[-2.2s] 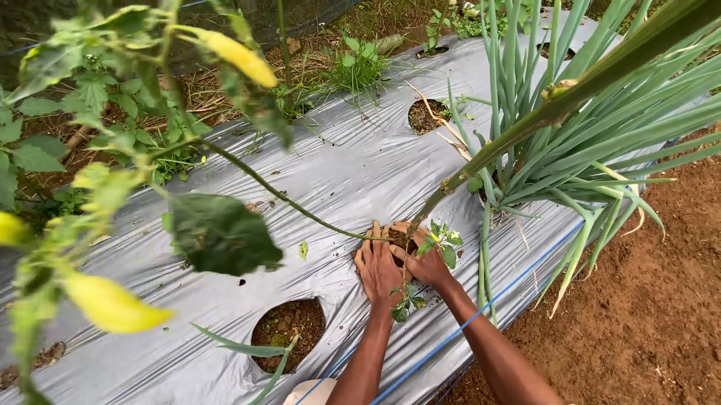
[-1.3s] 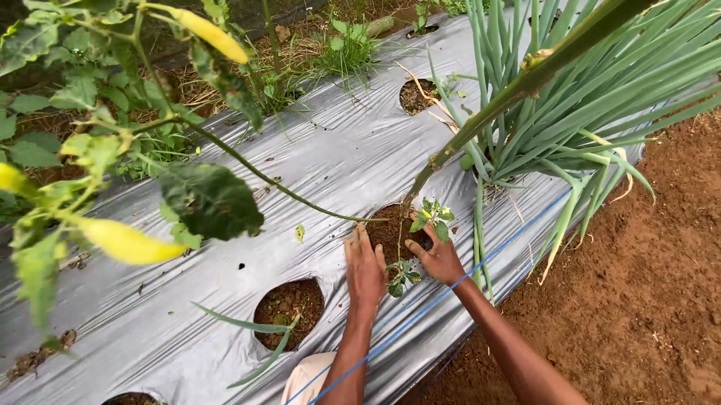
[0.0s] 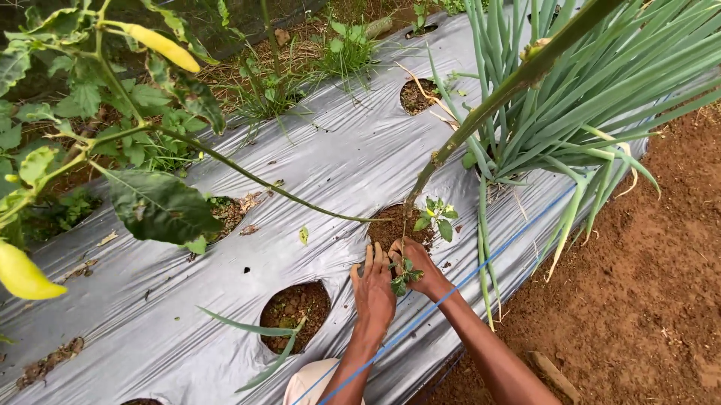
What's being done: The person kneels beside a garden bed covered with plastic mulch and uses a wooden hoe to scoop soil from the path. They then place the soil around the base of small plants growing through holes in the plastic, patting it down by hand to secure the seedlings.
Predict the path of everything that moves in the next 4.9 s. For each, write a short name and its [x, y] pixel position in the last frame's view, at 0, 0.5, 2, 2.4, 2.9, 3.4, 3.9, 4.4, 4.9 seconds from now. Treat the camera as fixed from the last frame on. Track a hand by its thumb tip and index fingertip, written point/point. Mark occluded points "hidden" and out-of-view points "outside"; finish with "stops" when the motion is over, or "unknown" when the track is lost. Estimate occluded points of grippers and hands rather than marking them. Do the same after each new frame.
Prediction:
left hand: [385, 278]/[389, 257] [400, 285]/[380, 249] [405, 279]/[383, 254] [408, 285]/[397, 267] [409, 278]/[383, 251] [419, 277]/[393, 248] [411, 271]/[390, 228] [404, 263]/[388, 224] [404, 265]/[378, 221]
right hand: [397, 266]/[402, 258] [387, 248]/[388, 246] [423, 276]/[424, 242] [430, 271]/[420, 248] [419, 263]/[419, 247] [419, 280]/[415, 247] [408, 270]/[415, 229] [401, 236]/[412, 212] [406, 251]/[419, 223]

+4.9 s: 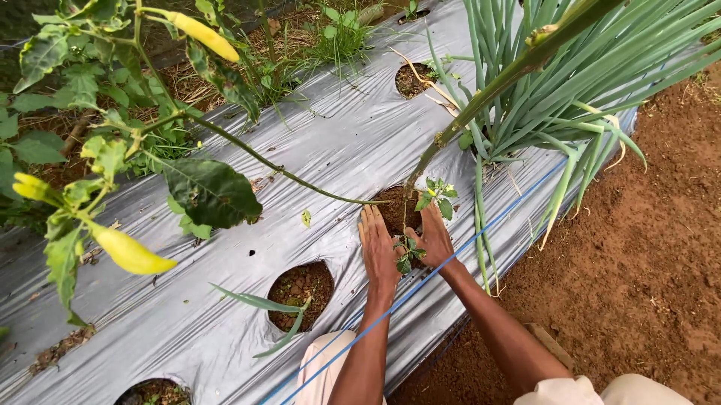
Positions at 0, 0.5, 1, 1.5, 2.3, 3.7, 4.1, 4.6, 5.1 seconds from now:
left hand: [404, 243]/[377, 202] [400, 242]/[383, 205] [403, 232]/[378, 201] [398, 233]/[378, 200] [389, 237]/[373, 199] [394, 248]/[388, 219] [427, 264]/[415, 241] [431, 259]/[426, 233] [442, 277]/[440, 254]
right hand: [405, 231]/[416, 204] [406, 233]/[416, 209] [406, 228]/[408, 200] [398, 214]/[416, 191] [418, 221]/[423, 207] [405, 261]/[405, 236] [450, 300]/[445, 276] [527, 336]/[521, 328] [519, 353]/[510, 345]

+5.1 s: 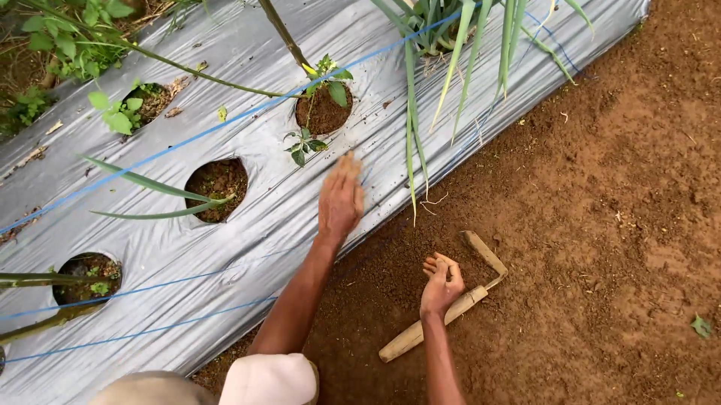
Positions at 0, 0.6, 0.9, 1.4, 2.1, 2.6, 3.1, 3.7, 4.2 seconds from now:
small hoe with wooden handle: [460, 306] [460, 306] [460, 306] [462, 311] [421, 317] [376, 367] [364, 325] [358, 332] [339, 355]
left hand: [359, 182]/[359, 158] [378, 202]/[381, 181] [390, 266]/[390, 249] [367, 288]/[359, 291] [306, 336]/[298, 348] [306, 328]/[314, 314] [288, 294]/[291, 287] [275, 313]/[284, 313] [206, 261]/[211, 250]
right hand: [440, 261]/[436, 254] [442, 269]/[435, 262] [452, 274]/[464, 274] [456, 297]/[483, 307] [421, 297]/[417, 312] [371, 350]/[369, 357] [370, 308]/[371, 312] [356, 320]/[358, 324] [332, 338]/[334, 339]

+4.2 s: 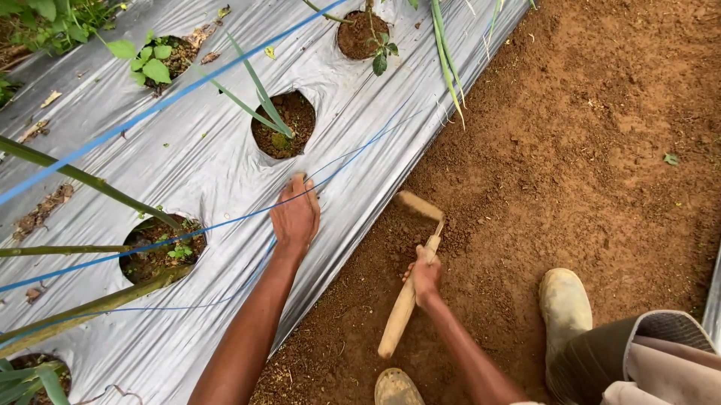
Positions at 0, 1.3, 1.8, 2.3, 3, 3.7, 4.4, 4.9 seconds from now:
small hoe with wooden handle: [417, 276] [440, 302] [490, 276] [481, 209] stops
handful of brown soil: hidden hidden [412, 248] [412, 248] [435, 246] [446, 183] [384, 177] [282, 122]
left hand: [308, 185]/[306, 177] [370, 260]/[379, 236] [360, 270]/[368, 246] [374, 265]/[378, 236] [412, 236]/[423, 226] [418, 188]/[421, 177] [347, 190]/[347, 177] [231, 154]/[229, 132]
right hand: [421, 248]/[419, 254] [446, 272]/[446, 279] [484, 247]/[490, 238] [444, 233]/[448, 221] [440, 230]/[422, 223] [465, 161]/[452, 160] [407, 150]/[399, 147] [320, 69]/[312, 73]

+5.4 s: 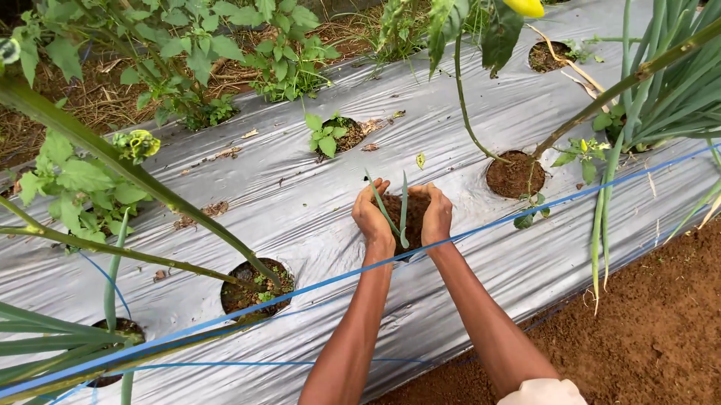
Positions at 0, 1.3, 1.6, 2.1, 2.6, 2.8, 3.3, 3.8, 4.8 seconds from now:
handful of brown soil: [403, 214] [404, 223] [405, 227] [407, 231] [406, 230] [405, 230] [403, 231] [403, 230] [407, 224]
left hand: [370, 190]/[380, 179] [394, 247]/[384, 237] [403, 236]/[390, 231] [403, 232]/[394, 221] [402, 237]/[397, 225] [401, 240]/[397, 225] [401, 235]/[399, 231] [398, 237]/[397, 232] [409, 276]/[402, 248]
right hand: [434, 186]/[414, 188] [413, 240]/[411, 232] [409, 242]/[408, 222] [414, 247]/[407, 241] [412, 239]/[407, 237] [412, 238]/[409, 230] [409, 235]/[410, 219] [414, 232]/[409, 220] [460, 268]/[454, 266]

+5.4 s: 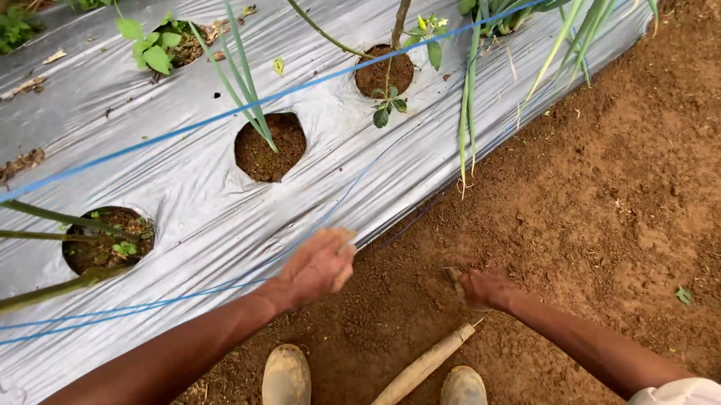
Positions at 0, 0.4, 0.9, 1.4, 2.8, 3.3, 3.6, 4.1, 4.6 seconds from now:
small hoe with wooden handle: [442, 351] [442, 351] [442, 351] [442, 351] [442, 351] [442, 351] [442, 351] [463, 345] [451, 346]
left hand: [350, 264]/[352, 243] [389, 347]/[379, 296] [408, 286]/[399, 265] [402, 245]/[403, 256] [276, 161]/[258, 148] [310, 172]/[274, 148] [304, 186]/[297, 188] [433, 252]/[426, 259] [401, 282]/[411, 267]
right hand: [468, 302]/[467, 300] [427, 251]/[428, 260] [460, 249]/[456, 249] [430, 254]/[426, 258] [392, 257]/[385, 260] [392, 272]/[388, 277] [408, 294]/[425, 297] [445, 327]/[473, 337] [451, 335]/[461, 350]

